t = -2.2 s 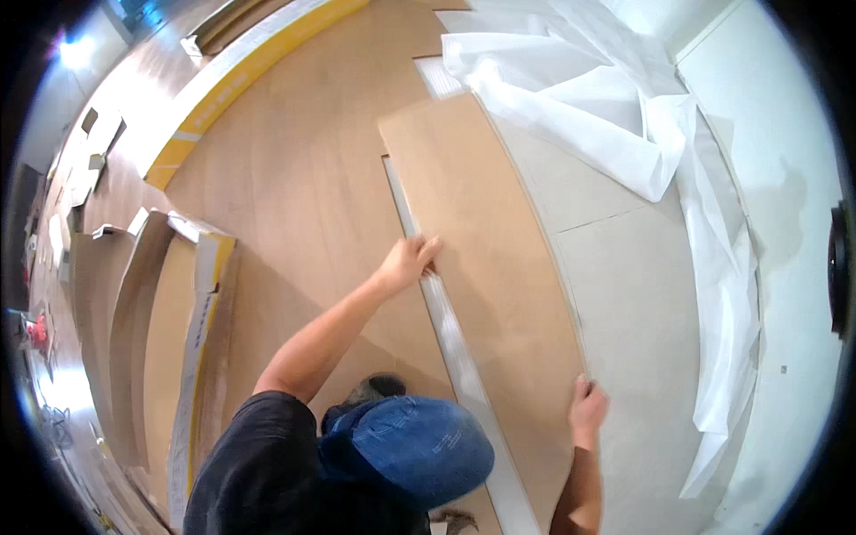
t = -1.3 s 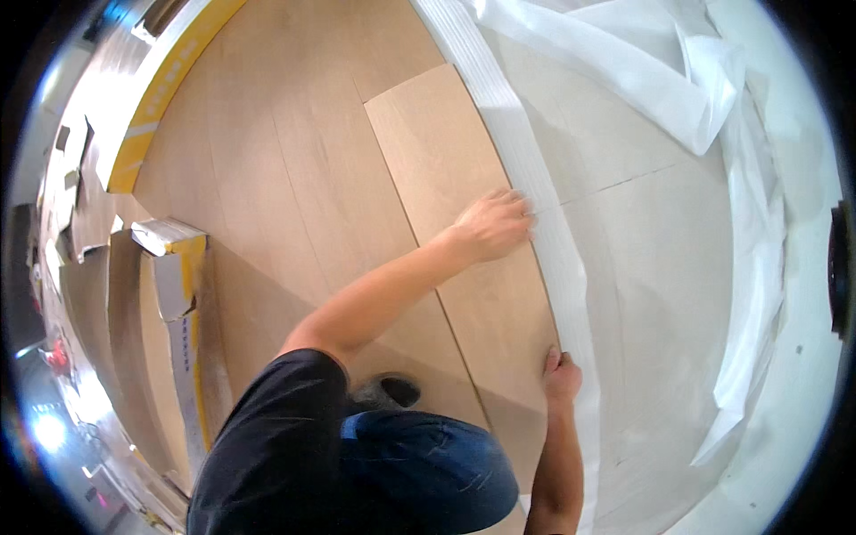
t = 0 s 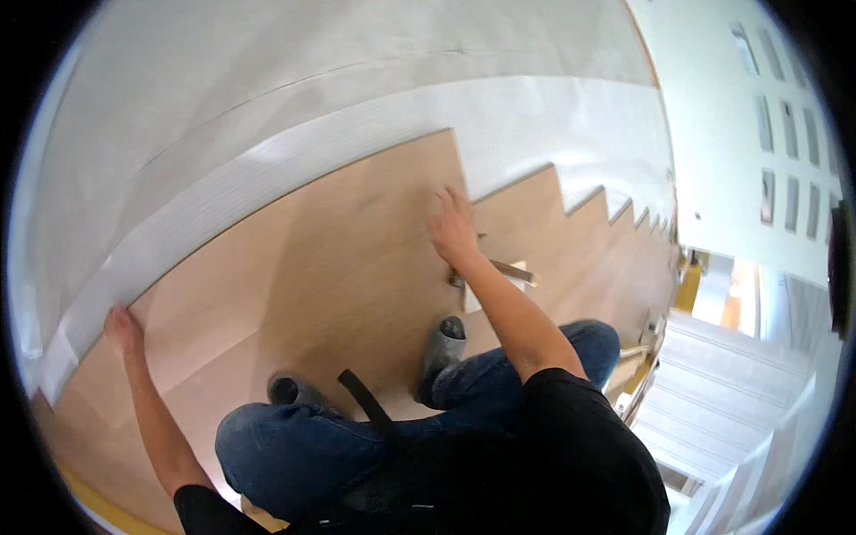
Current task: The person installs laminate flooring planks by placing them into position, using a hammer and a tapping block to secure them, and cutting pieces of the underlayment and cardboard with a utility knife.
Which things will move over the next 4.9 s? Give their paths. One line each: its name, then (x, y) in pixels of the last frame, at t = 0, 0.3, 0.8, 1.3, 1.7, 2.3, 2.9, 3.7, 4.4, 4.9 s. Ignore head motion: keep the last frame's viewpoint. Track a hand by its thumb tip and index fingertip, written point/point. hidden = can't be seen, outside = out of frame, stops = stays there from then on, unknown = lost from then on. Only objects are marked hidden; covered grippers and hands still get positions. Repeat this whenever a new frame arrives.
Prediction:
light wood laminate plank: (281, 265) (285, 238) (269, 238) stops
claw hammer: (498, 266) (495, 266) (499, 264) (506, 295) (400, 266) (285, 311) (228, 280) (85, 243) (86, 265) (117, 241)
white tapping block: (492, 288) (492, 288) (492, 288) (492, 291) (376, 243) (156, 304) (141, 302) (137, 306) (136, 310) (142, 298)
left hand: (119, 303)/(120, 310) (126, 297)/(120, 291) (223, 313)/(225, 304) (249, 332)/(251, 326) (274, 301)/(267, 283) (118, 303)/(120, 295) (107, 294)/(106, 287) (111, 296)/(106, 281) (111, 299)/(107, 284) (125, 300)/(107, 294)
right hand: (429, 222)/(436, 198) (481, 259)/(491, 233) (497, 275)/(496, 266) (498, 303)/(502, 290) (396, 280)/(399, 259) (311, 304)/(317, 283) (269, 245)/(272, 224) (124, 185)/(113, 173) (125, 211)/(113, 200) (172, 198)/(167, 177)

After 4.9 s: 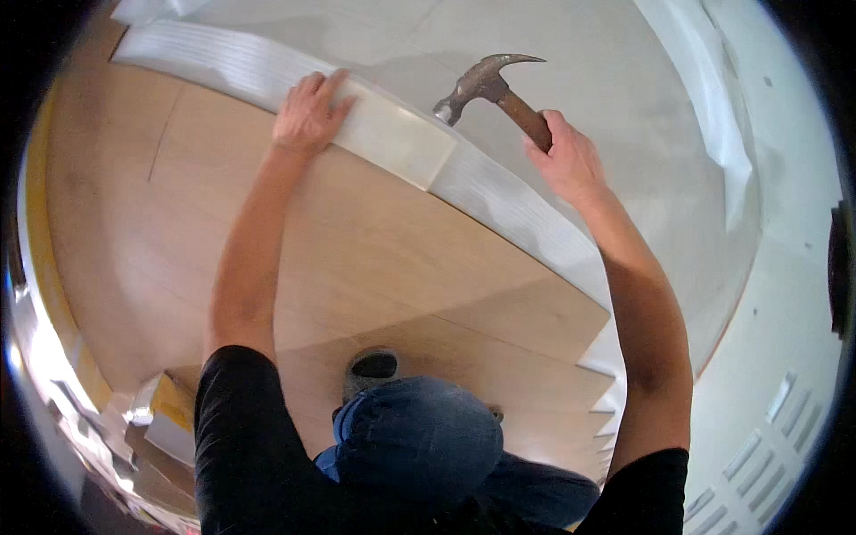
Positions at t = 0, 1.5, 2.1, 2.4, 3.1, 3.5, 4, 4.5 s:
claw hammer: (515, 107) (618, 245) (563, 257) (564, 283) (563, 345) (571, 333) (571, 331) (598, 354)
white tapping block: (385, 134) (569, 249) (547, 232) (558, 259) (568, 321) (584, 322) (586, 317) (588, 325)
left hand: (354, 103)/(347, 74) (530, 246)/(541, 233) (253, 416)/(234, 403) (296, 479)/(277, 464) (545, 314)/(546, 297) (536, 333)/(547, 314) (537, 331)/(551, 312) (565, 335)/(561, 330)
right hand: (532, 144)/(544, 127) (618, 264)/(626, 262) (565, 270)/(574, 258) (568, 295)/(570, 287) (555, 353)/(560, 347) (569, 337)/(570, 339) (569, 333)/(570, 336) (589, 356)/(589, 357)

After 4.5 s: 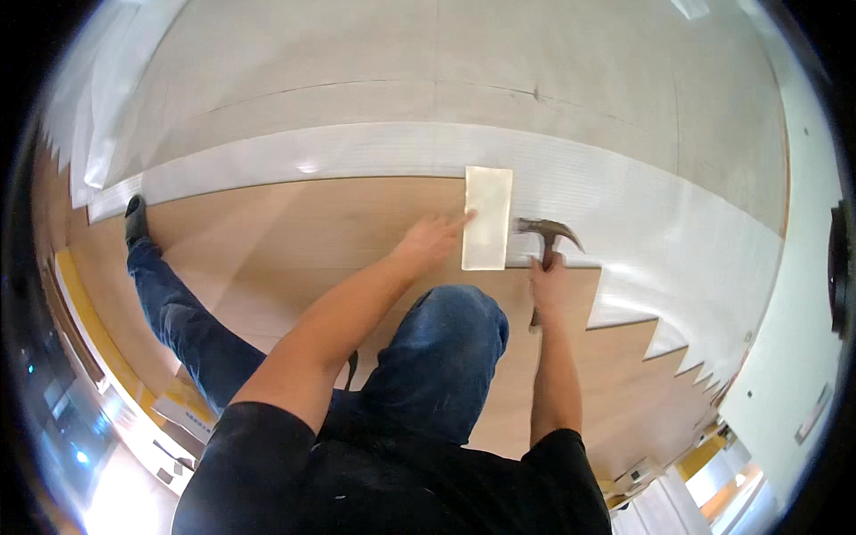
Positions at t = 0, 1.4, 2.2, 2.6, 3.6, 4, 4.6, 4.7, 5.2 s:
claw hammer: (550, 251) (566, 254) (567, 239) (560, 231) (268, 105) (150, 168) (148, 175) (147, 174) (142, 130)
white tapping block: (487, 218) (500, 215) (509, 208) (519, 196) (225, 104) (129, 177) (125, 180) (124, 179) (125, 186)
left hand: (445, 245)/(445, 241) (493, 215)/(476, 215) (496, 211)/(478, 208) (347, 242)/(353, 230) (152, 299)/(154, 289) (121, 244)/(123, 240) (107, 196)/(108, 195) stops
right hand: (530, 258)/(540, 260) (557, 261)/(562, 256) (550, 257)/(557, 249) (526, 247)/(532, 243) (232, 133)/(239, 114) (131, 195)/(136, 177) (128, 200)/(131, 185) (127, 198)/(130, 184) (128, 149)/(131, 142)

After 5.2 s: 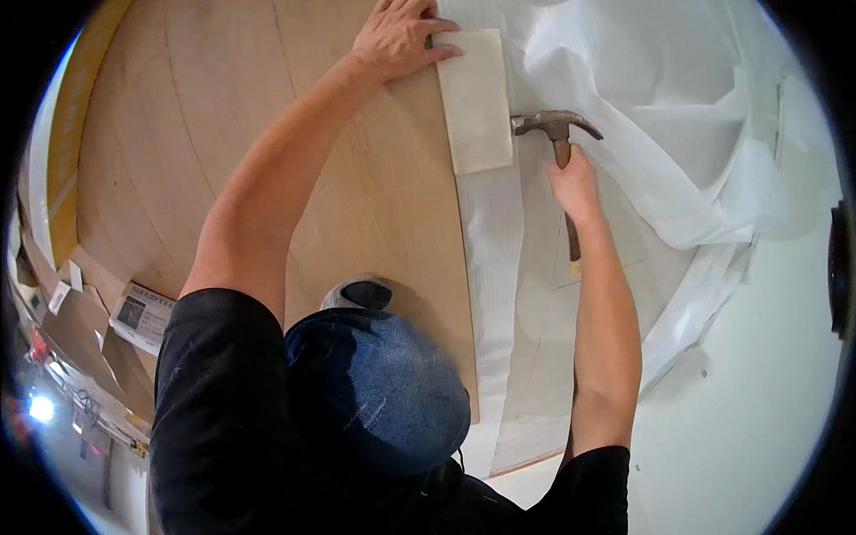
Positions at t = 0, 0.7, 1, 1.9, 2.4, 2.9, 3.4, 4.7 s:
claw hammer: (562, 152) (466, 122) (413, 269) (346, 241) stops
white tapping block: (475, 102) (472, 77) (412, 216) (328, 223) stops
white foam underlayment sheet: (662, 127) (662, 127) (662, 127) (646, 120) (618, 191) (609, 207) (594, 215) (570, 285)
left hand: (460, 54)/(454, 30) (437, 20)/(435, 16) (427, 21)/(426, 15) (415, 20)/(408, 17) (403, 14)/(397, 13) (554, 178)/(578, 161) (547, 169)/(573, 157) (547, 147)/(571, 145)
right hand: (553, 165)/(561, 164) (449, 133)/(475, 133) (397, 267)/(417, 258) (602, 193)/(610, 181) (494, 326)/(503, 317) (679, 275)/(688, 295) (556, 355)/(550, 355) (567, 370)/(579, 364)

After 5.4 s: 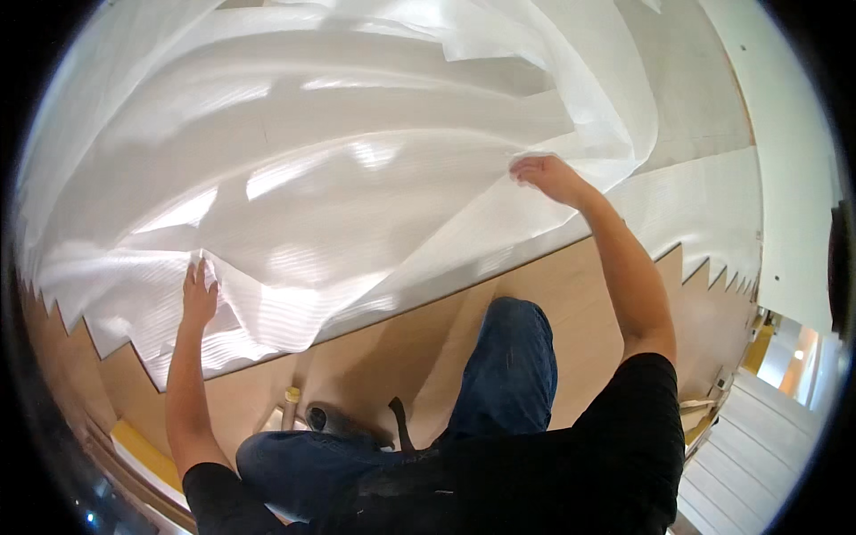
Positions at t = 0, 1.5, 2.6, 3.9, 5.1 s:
claw hammer: (289, 415) (289, 415) (287, 391) (292, 416) (292, 416)
white tapping block: (277, 423) (277, 423) (287, 379) (338, 417) (338, 417)
white foam underlayment sheet: (374, 174) (423, 166) (278, 145) stops
left hand: (206, 283)/(197, 261) (411, 162)/(395, 134) (302, 415)/(267, 399) (133, 319)/(132, 318) (137, 309)/(130, 298)
right hand: (526, 176)/(514, 168) (551, 164)/(545, 141) (386, 249)/(368, 226) (251, 295)/(228, 268) (564, 476)/(574, 480)

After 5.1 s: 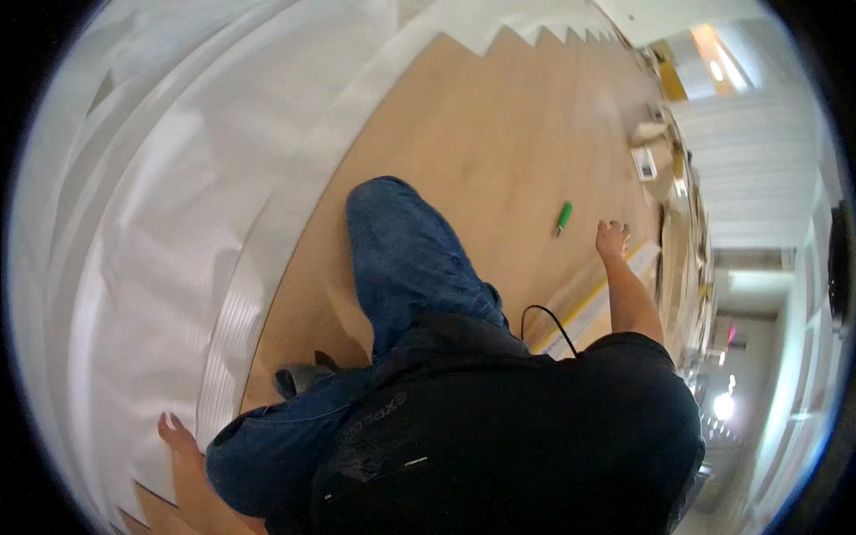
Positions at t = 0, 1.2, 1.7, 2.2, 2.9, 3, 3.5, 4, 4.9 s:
light wood laminate plank: hidden (594, 331) (587, 332) (582, 233) (414, 206) (424, 217) (267, 313) (210, 221) (259, 249)
left hand: (171, 416)/(161, 414) (364, 212)/(374, 190) (418, 212)/(427, 182) (528, 189)/(510, 205) (290, 147)/(280, 146) (267, 202)/(257, 203) (257, 444)/(271, 430) (216, 415)/(208, 441) (210, 415)/(198, 432)
right hand: (597, 220)/(609, 220) (561, 344)/(575, 365) (567, 313)/(563, 319) (579, 260)/(573, 253) (558, 223)/(565, 228) (561, 210)/(567, 216) (307, 129)/(340, 105) (254, 122)/(289, 114) (285, 147)/(317, 135)

